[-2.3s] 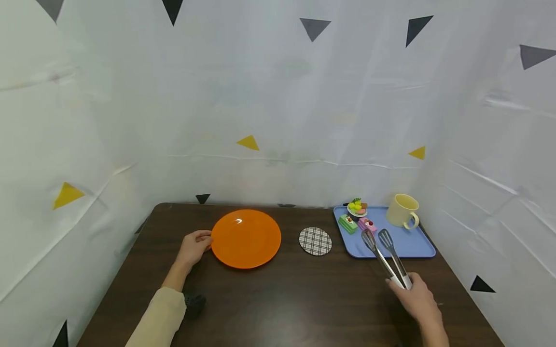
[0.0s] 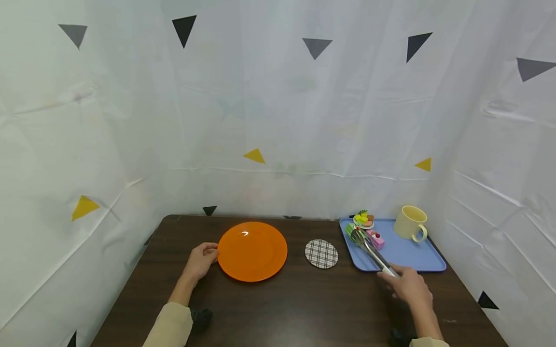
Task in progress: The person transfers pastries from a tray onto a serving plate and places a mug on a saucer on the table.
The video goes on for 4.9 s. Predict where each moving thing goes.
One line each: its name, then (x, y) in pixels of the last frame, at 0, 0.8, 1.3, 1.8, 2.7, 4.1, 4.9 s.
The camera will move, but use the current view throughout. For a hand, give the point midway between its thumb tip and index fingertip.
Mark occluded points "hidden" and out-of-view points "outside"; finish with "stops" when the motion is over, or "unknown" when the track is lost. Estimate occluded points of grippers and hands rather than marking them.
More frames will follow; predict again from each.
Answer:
metal tongs with white handles: (382, 263) (355, 258) (326, 256) (298, 254) (277, 250) (278, 253) (313, 253)
green cake slice: (354, 231) (326, 224) (296, 223) (266, 226) (244, 230) (243, 234) (243, 234)
right hand: (382, 264) (351, 260) (323, 260) (297, 258) (279, 252) (280, 252) (314, 252)

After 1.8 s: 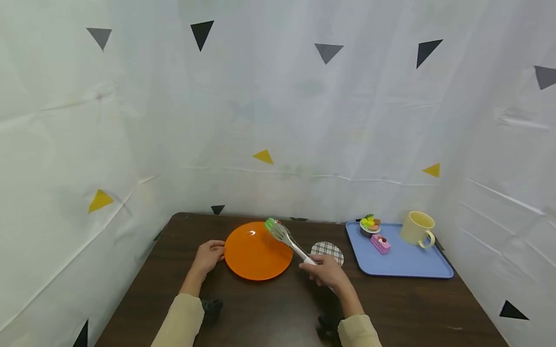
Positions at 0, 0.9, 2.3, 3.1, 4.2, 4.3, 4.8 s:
metal tongs with white handles: (304, 254) (283, 250) (284, 253) (319, 254) (378, 264) (383, 265) (403, 269)
green cake slice: (273, 227) (251, 229) (250, 234) stops
right hand: (303, 259) (285, 252) (286, 252) (320, 253) (377, 263) (382, 264) (401, 269)

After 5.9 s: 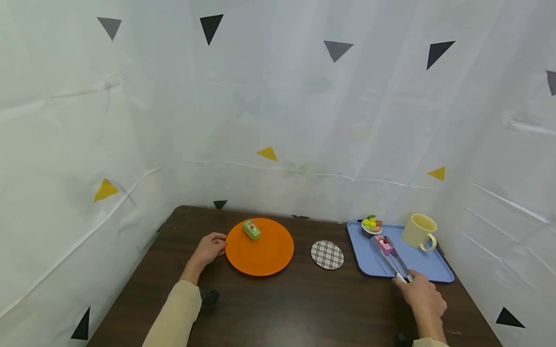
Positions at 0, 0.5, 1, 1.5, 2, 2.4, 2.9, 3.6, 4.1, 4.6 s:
metal tongs with white handles: (400, 270) (399, 270) (399, 270) (400, 271) (399, 272) (394, 270) (386, 268) (361, 255) (339, 250) (314, 246)
pink cake slice: (385, 245) (384, 245) (381, 246) (381, 247) (381, 247) (375, 243) (365, 238) (339, 225) (316, 222) (289, 221)
right hand: (400, 272) (399, 272) (400, 273) (400, 273) (398, 274) (391, 272) (382, 266) (359, 253) (336, 250) (314, 245)

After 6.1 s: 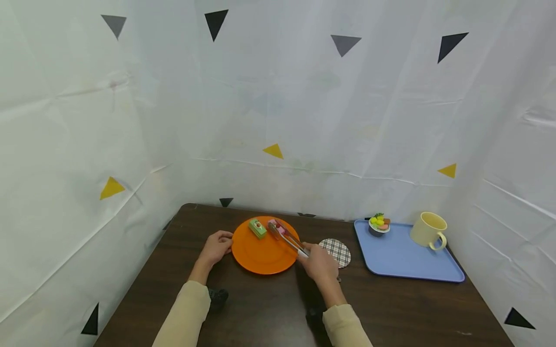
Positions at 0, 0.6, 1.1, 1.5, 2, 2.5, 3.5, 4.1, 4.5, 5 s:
metal tongs with white handles: (300, 249) (301, 248) (304, 249) (317, 249) (335, 250) (350, 257) (386, 263) (402, 264) (404, 261) (401, 259)
right hand: (301, 245) (300, 244) (306, 248) (317, 247) (335, 248) (350, 255) (385, 264) (400, 266) (403, 263) (399, 260)

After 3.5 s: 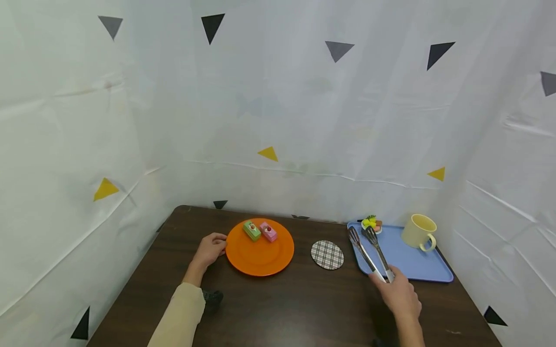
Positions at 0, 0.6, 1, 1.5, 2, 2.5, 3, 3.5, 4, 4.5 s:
metal tongs with white handles: (378, 264) (393, 265) (395, 262) (393, 259) (389, 254) (386, 250) (385, 249) (386, 249) (386, 248) (384, 244)
right hand: (377, 265) (392, 267) (394, 264) (390, 260) (387, 256) (384, 251) (382, 249) (383, 249) (384, 247) (383, 243)

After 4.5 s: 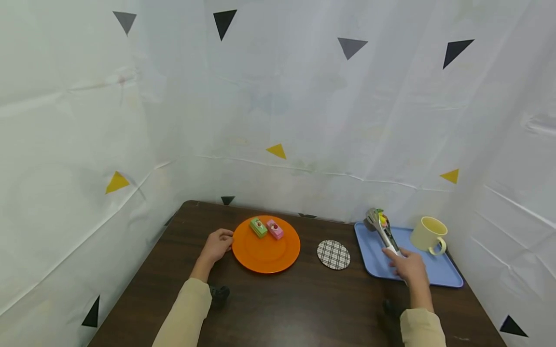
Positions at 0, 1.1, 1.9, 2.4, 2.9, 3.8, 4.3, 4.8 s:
metal tongs with white handles: (392, 246) (373, 246) (348, 247) (330, 248) (315, 253) (296, 257) stops
fruit-topped tart: (378, 219) (351, 214) (325, 215) (308, 217) (291, 224) (272, 236) stops
right hand: (390, 245) (368, 245) (345, 245) (330, 246) (313, 249) (298, 254) stops

